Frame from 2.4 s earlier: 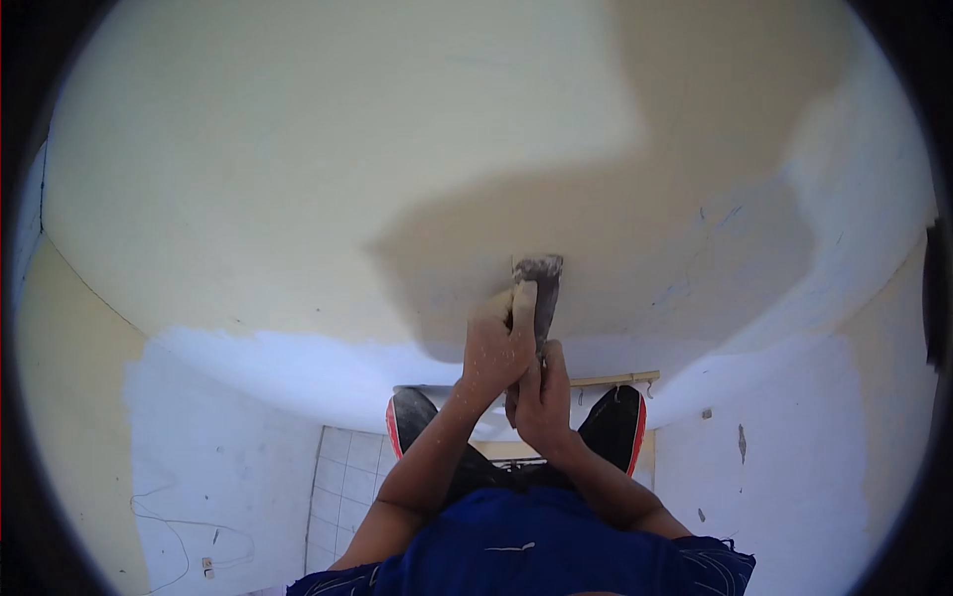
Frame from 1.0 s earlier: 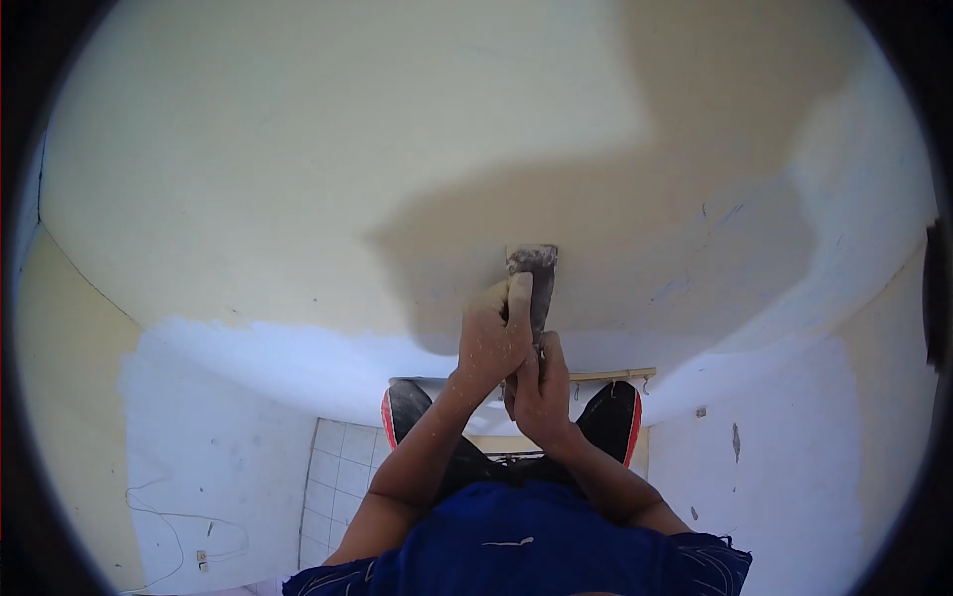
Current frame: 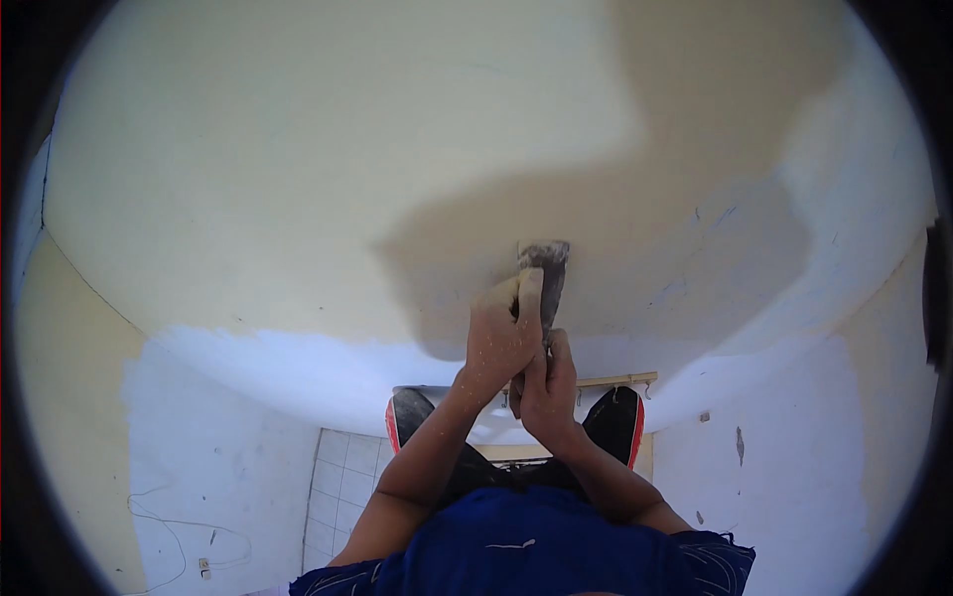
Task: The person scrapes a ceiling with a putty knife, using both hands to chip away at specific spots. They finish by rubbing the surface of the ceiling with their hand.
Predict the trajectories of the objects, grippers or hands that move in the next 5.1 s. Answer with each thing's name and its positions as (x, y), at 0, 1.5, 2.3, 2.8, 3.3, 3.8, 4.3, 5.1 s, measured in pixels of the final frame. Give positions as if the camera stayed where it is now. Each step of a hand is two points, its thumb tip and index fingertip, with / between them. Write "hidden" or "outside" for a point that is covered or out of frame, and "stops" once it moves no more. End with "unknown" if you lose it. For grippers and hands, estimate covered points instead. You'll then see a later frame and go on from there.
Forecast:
metal putty knife: (548, 302) (552, 327) (562, 306) (563, 304) (557, 311) (560, 325) (564, 336) (568, 313)
left hand: (533, 275)/(527, 311) (538, 300)/(531, 322) (551, 282)/(545, 308) (551, 277)/(540, 310) (545, 283)/(538, 313) (549, 298)/(539, 324) (553, 309)/(545, 330) (557, 285)/(547, 314)
right hand: (532, 346)/(529, 355) (534, 366)/(536, 373) (542, 351)/(539, 363) (544, 343)/(546, 353) (541, 352)/(543, 359) (544, 362)/(545, 372) (548, 368)/(546, 378) (549, 352)/(547, 360)

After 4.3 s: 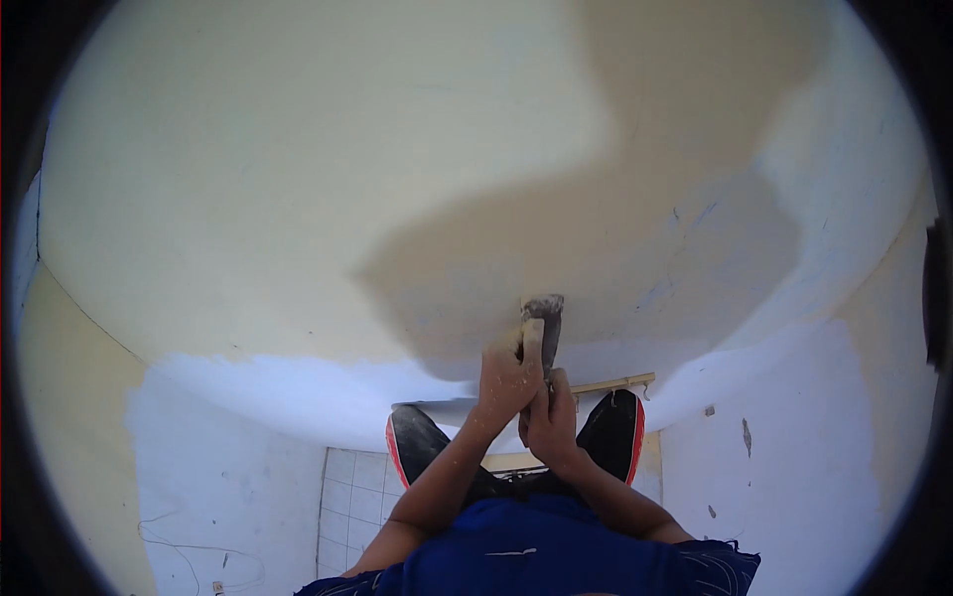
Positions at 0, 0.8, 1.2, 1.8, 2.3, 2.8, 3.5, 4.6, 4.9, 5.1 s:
metal putty knife: (549, 347) (551, 324) (548, 323) (548, 346) (554, 347) (554, 345) (553, 323) (553, 341) (559, 313) (547, 362)
left hand: (535, 322)/(529, 343) (536, 298)/(529, 328) (536, 297)/(531, 326) (535, 321)/(529, 341) (542, 322)/(533, 347) (542, 321)/(536, 344) (539, 296)/(531, 329) (539, 314)/(532, 337) (546, 289)/(538, 318) (530, 335)/(535, 348)
right hand: (535, 380)/(535, 390) (534, 365)/(534, 373) (533, 360)/(531, 371) (532, 381)/(531, 390) (543, 380)/(541, 389) (540, 377)/(541, 387) (538, 361)/(538, 373) (540, 375)/(538, 387) (542, 357)/(543, 369) (543, 396)/(551, 399)

